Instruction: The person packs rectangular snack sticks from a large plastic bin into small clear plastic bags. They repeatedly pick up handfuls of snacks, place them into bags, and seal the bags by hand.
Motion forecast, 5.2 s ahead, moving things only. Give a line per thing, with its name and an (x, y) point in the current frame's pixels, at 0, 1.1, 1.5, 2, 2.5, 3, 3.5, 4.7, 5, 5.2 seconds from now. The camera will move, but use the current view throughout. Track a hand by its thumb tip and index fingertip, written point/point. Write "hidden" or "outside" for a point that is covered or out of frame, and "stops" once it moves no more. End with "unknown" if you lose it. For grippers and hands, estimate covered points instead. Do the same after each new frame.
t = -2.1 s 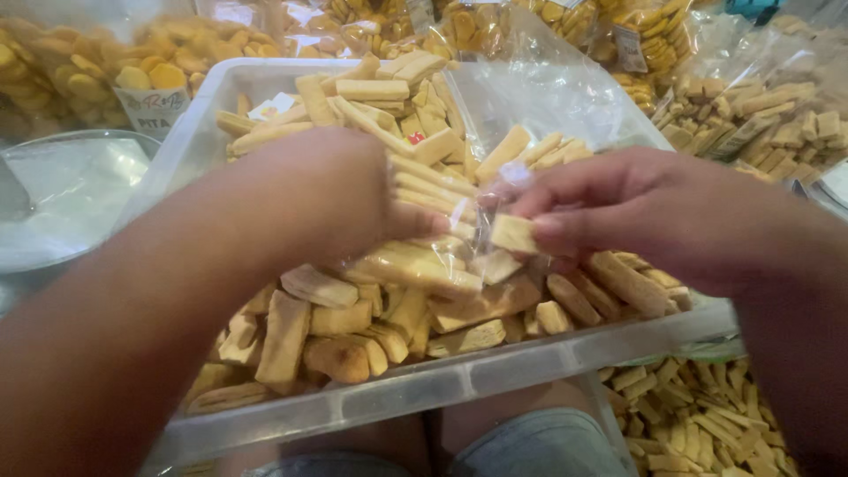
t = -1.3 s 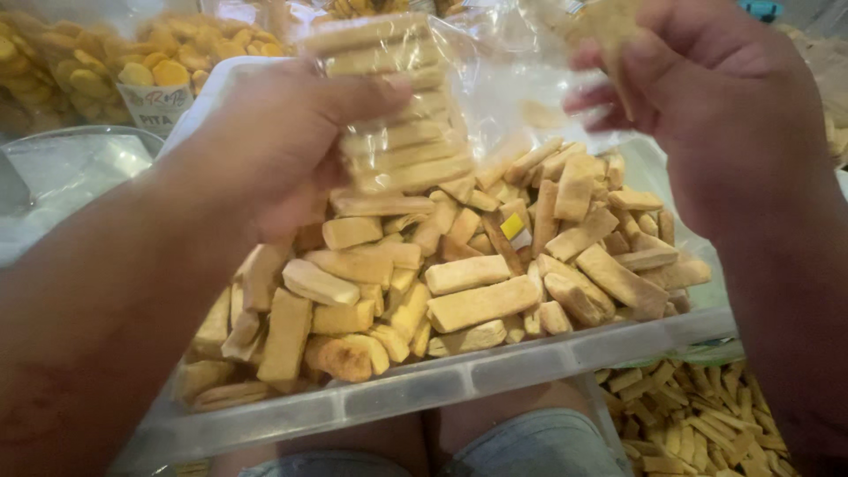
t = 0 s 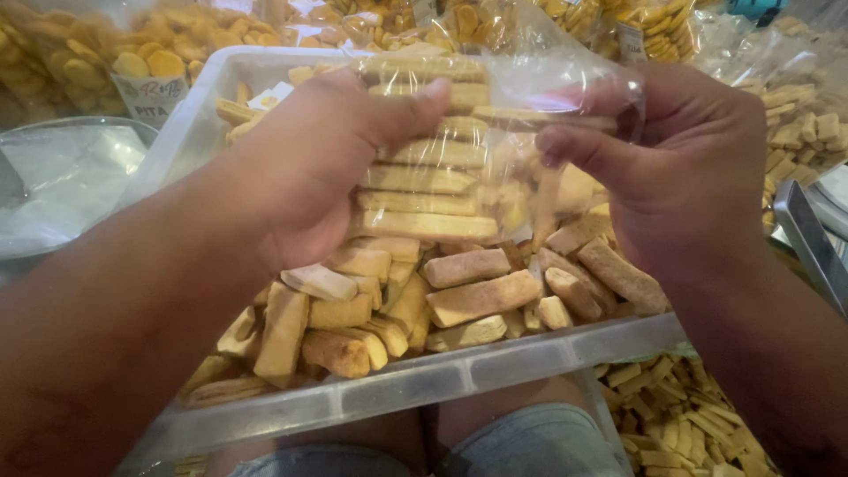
clear plastic snack bag: (457, 146) (450, 178) (449, 190) (449, 190) (444, 203) (456, 200) (467, 209) (402, 151) (411, 149) (410, 153)
flat rectangular snack stick: (543, 121) (497, 151) (482, 166) (482, 160) (480, 180) (482, 172) (473, 186) hidden hidden hidden
left hand: (438, 90)/(444, 107) (468, 145)/(470, 156) (479, 167)/(473, 169) (475, 162)/(454, 154) (485, 179)/(479, 184) (476, 181)/(478, 184) (502, 195)/(529, 141) (383, 92)/(405, 92) (380, 91)/(399, 89) (396, 107)/(411, 97)
right hand: (559, 131)/(569, 106) (533, 150)/(540, 145) (518, 168)/(521, 157) (505, 166)/(509, 147) (501, 189)/(511, 185) (527, 172)/(518, 190) (529, 193)/(474, 140) (524, 242)/(509, 208) (520, 240)/(514, 206) (522, 248)/(513, 208)

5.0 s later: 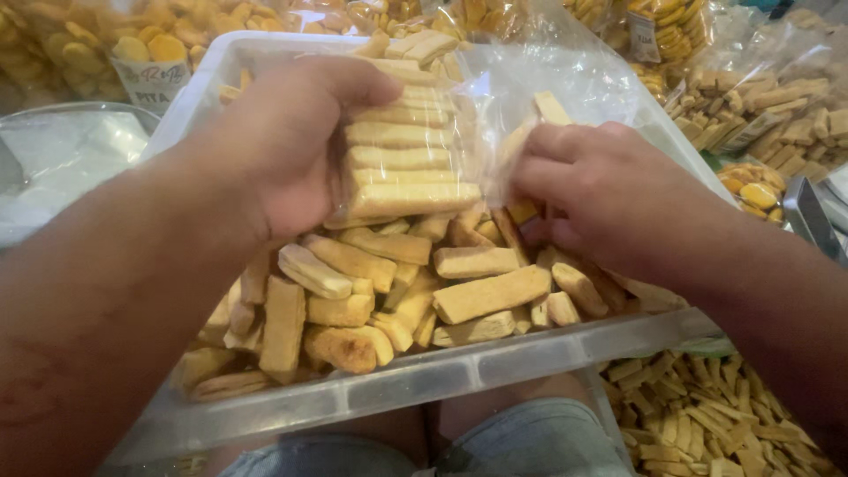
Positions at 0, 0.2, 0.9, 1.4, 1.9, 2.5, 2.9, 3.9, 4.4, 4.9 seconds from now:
clear plastic snack bag: (417, 143) (416, 148) (439, 141) (503, 118) (536, 123) (519, 144) (518, 153) (510, 154) (560, 148) hidden
golden snack stick: hidden hidden (605, 110) (588, 90) hidden hidden hidden hidden hidden hidden
left hand: (386, 83)/(405, 81) (403, 100)/(418, 90) (410, 79)/(349, 28) (429, 72)/(474, 74) (452, 86)/(495, 82) (473, 112)/(483, 91) (476, 120)/(488, 102) (473, 127)/(481, 109) (459, 98)/(480, 114) (171, 14)/(182, 24)
right hand: (528, 237)/(522, 202) (531, 245)/(521, 204) (587, 111)/(588, 113) (597, 69)/(603, 65) (618, 62)/(617, 87) (566, 118)/(579, 105) (549, 125)/(573, 116) (541, 138)/(538, 126) (563, 95)/(553, 102) (648, 20)/outside

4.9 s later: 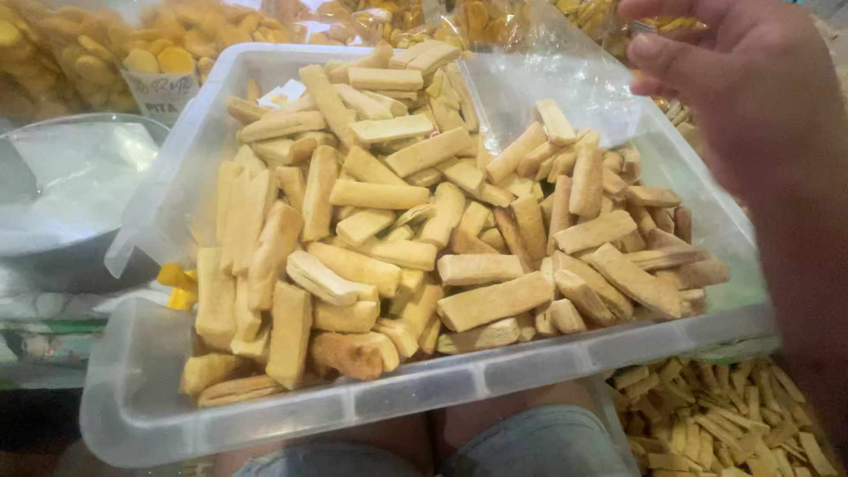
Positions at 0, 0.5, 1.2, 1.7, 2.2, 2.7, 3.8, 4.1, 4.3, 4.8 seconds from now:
clear plastic snack bag: hidden hidden (520, 146) (668, 105) (532, 32) (457, 153) (334, 116) (349, 113) (348, 126) (352, 119)
small bunch of snack sticks: hidden hidden hidden hidden hidden hidden (422, 152) (425, 164) (445, 155) (448, 170)
left hand: (198, 44)/(207, 52) (222, 97)/(204, 87) (524, 44)/(525, 23) (525, 16)/(538, 84) (514, 107)/(541, 96) (428, 87)/(454, 119) (269, 71)/(307, 77) (279, 62)/(312, 59) (285, 79)/(317, 80) (281, 74)/(311, 79)
right hand: (647, 51)/(641, 31) (561, 118)/(545, 105) (580, 16)/(572, 22) (654, 7)/(622, 87) (687, 6)/outside (465, 289)/(422, 191) (451, 138)/(431, 133) (437, 170)/(421, 149) (453, 182)/(454, 145) (444, 181)/(479, 196)

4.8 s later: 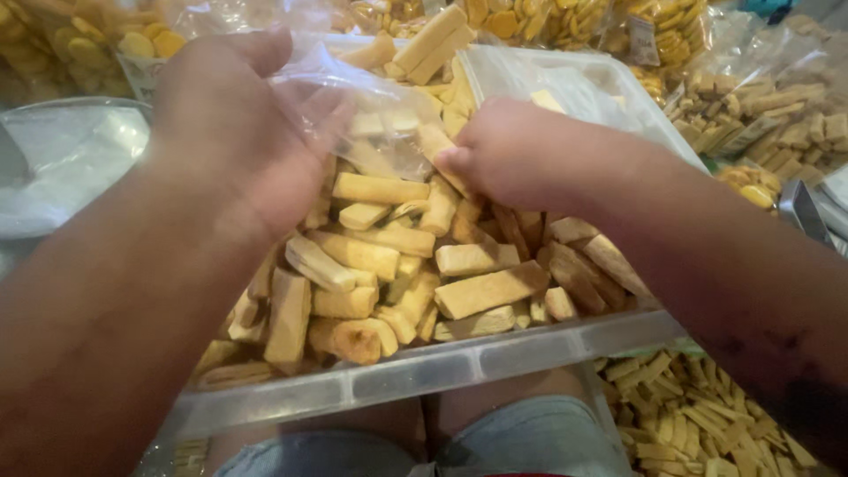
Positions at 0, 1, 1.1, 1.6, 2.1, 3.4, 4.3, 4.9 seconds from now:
clear plastic snack bag: (344, 95) (422, 65) (428, 79) (436, 102) (454, 158) (525, 141) (494, 132) (499, 137)
small bunch of snack sticks: (444, 152) (483, 135) (488, 144) (477, 137) (421, 155) (485, 168) (445, 161) (462, 170)
long rectangular snack stick: (620, 268) (620, 268) (620, 268) (620, 268) (620, 268) (620, 268) (616, 267) (609, 99)
left hand: (270, 44)/(302, 52) (428, 32)/(453, 44) (449, 59)/(469, 67) (442, 89)/(458, 99) (504, 148)/(521, 158) (495, 110)/(513, 126) (466, 103)/(470, 111) (468, 105)/(470, 117)
right hand: (439, 162)/(475, 180) (466, 165)/(500, 106) (455, 172)/(480, 95) (482, 185)/(500, 104) (470, 198)/(491, 171) (573, 134)/(535, 106) (630, 299)/(659, 266) (641, 113)/(642, 97)

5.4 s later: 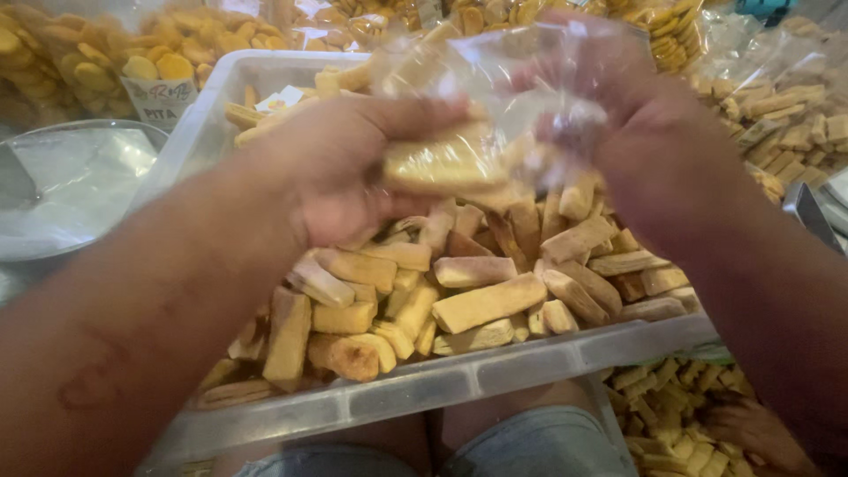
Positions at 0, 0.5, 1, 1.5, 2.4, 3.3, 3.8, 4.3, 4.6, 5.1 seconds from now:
clear plastic snack bag: (477, 119) (445, 107) (444, 105) (503, 150) (506, 219) (535, 273) (478, 133) (419, 91) (406, 92) (398, 85)
small bunch of snack sticks: (444, 162) (419, 143) (418, 141) (470, 196) (456, 257) (455, 299) (420, 177) (379, 129) (377, 132) (374, 121)
long rectangular snack stick: (497, 106) (412, 91) (409, 94) hidden hidden hidden hidden hidden hidden hidden
short rectangular snack stick: (474, 272) (475, 272) (627, 74) (541, 119) (468, 189) (489, 224) hidden hidden hidden hidden
slim golden snack stick: hidden hidden hidden hidden hidden hidden hidden (379, 201) (380, 208) (503, 98)
left hand: (451, 105)/(448, 120) (390, 43)/(428, 65) (384, 41)/(420, 72) (462, 113)/(472, 126) (475, 180)/(489, 186) (489, 222)/(501, 224) (417, 94)/(428, 101) (359, 36)/(370, 47) (352, 37)/(369, 47) (333, 28)/(353, 42)
right hand: (550, 122)/(544, 57) (494, 282)/(508, 262) (625, 83)/(613, 73) (554, 125)/(549, 47) (466, 79)/(458, 63) (479, 163)/(467, 143) (488, 135)/(484, 127) (491, 182)/(488, 135) (398, 229)/(380, 179) (533, 79)/(522, 87)

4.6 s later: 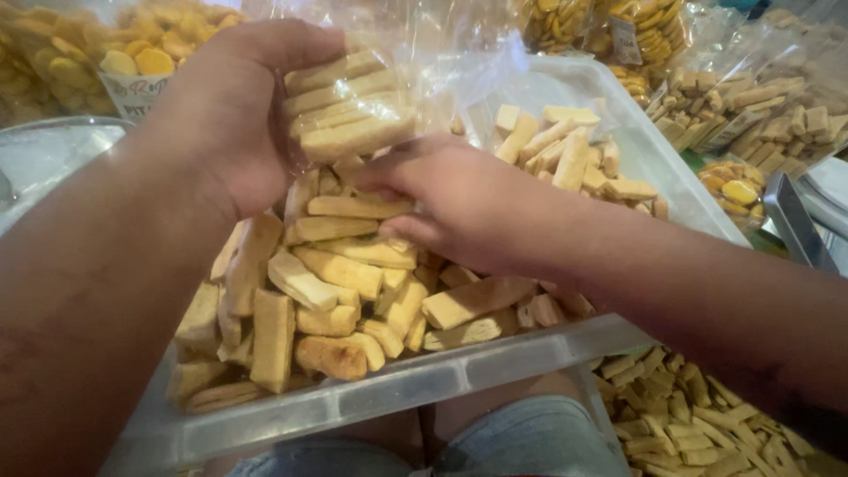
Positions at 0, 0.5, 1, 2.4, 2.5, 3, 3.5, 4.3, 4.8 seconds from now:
clear plastic snack bag: (384, 86) (376, 79) (442, 111) (465, 127) (468, 131) (425, 105) (399, 108) (412, 109) (435, 123)
small bunch of snack sticks: (355, 129) (352, 117) (407, 164) (433, 188) (438, 191) (397, 151) (374, 157) (383, 161) (402, 179)
slim golden snack stick: (360, 207) (481, 90) (465, 41) (408, 64) (412, 66) hidden hidden (347, 31) (374, 41)
golden rectangular snack stick: hidden hidden hidden hidden hidden (625, 196) (625, 196) (643, 189) (609, 84)
left hand: (324, 29)/(344, 39) (305, 20)/(327, 34) (339, 9)/(404, 47) (424, 47)/(453, 79) (424, 56)/(451, 89) (371, 21)/(394, 58) (354, 12)/(382, 41) (355, 25)/(384, 52) (387, 26)/(415, 58)
right hand: (380, 229)/(361, 177) (512, 70)/(501, 78) (497, 29)/(518, 5) (504, 73)/(518, 50) (491, 71)/(510, 50) (502, 92)/(518, 92) (378, 349)/(293, 300) (632, 198)/(627, 160) (620, 117)/(588, 88)

